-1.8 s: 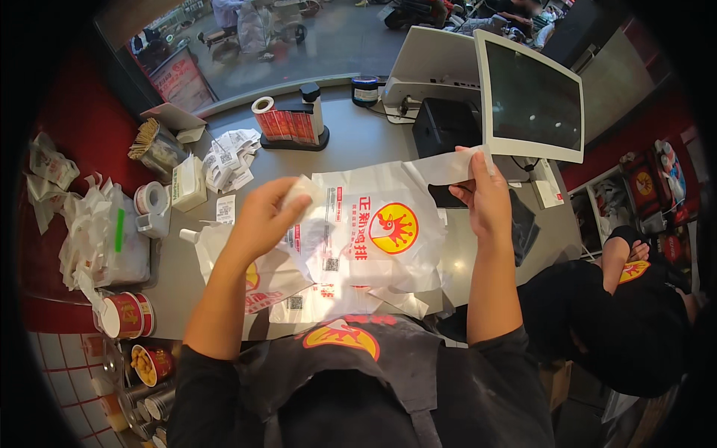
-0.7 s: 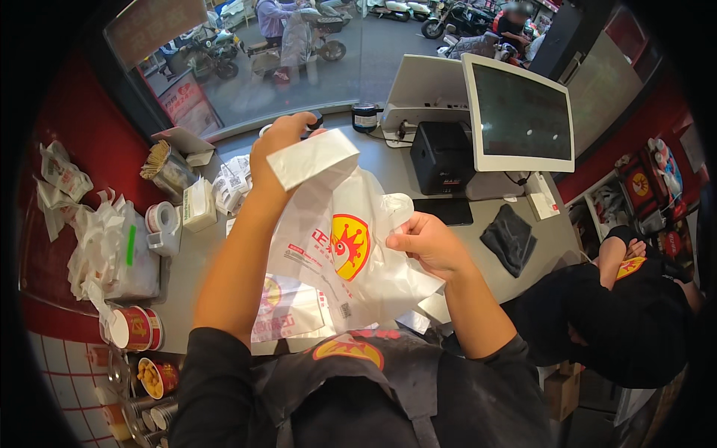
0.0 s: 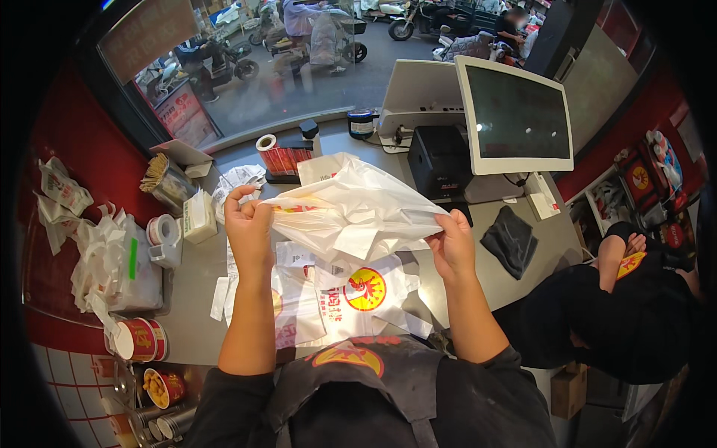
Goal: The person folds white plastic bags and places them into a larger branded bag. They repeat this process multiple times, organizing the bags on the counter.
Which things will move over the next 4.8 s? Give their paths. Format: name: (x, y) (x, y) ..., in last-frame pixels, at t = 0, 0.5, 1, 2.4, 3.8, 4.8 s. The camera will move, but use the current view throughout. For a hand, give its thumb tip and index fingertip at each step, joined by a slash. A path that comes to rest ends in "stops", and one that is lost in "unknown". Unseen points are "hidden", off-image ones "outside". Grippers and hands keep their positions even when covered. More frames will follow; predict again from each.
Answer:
white plastic bag with rooster logo: (347, 211) (355, 249) (365, 176) (331, 194) stops
white plastic bag with rooster logo: (286, 302) (286, 302) (286, 302) (261, 260) (343, 268) (369, 256)
white plastic bag with rooster logo: hidden hidden hidden (249, 276) (336, 288) (239, 254)
left hand: (268, 204)/(260, 192) (281, 212)/(277, 197) (279, 276)/(265, 247) (317, 255)/(307, 250) (352, 269)/(350, 271) (168, 248)/(183, 233)
right hand: (433, 214)/(442, 222) (402, 213)/(377, 206) (415, 169)/(398, 164) (402, 258)/(396, 258) (368, 266)/(367, 274) (436, 241)/(439, 240)

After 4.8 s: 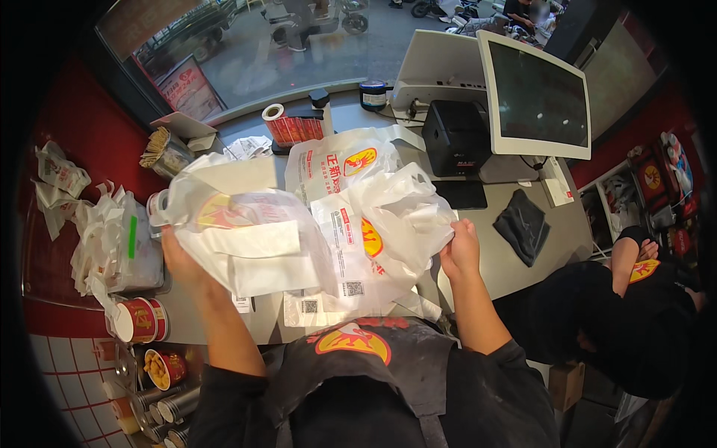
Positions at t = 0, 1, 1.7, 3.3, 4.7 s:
white plastic bag with rooster logo: (379, 233) (374, 189) (374, 189) (374, 189) (356, 151)
white plastic bag with rooster logo: (241, 230) (285, 257) (312, 267) (346, 204) (359, 155)
left hand: (165, 226)/(182, 209) (328, 228)/(323, 241) (336, 235)/(335, 248) (351, 217)/(343, 196) (351, 206)/(334, 173)
right hand: (450, 221)/(452, 220) (465, 163)/(465, 161) (352, 258)/(358, 254) (422, 186)/(428, 167) (358, 161)/(354, 155)

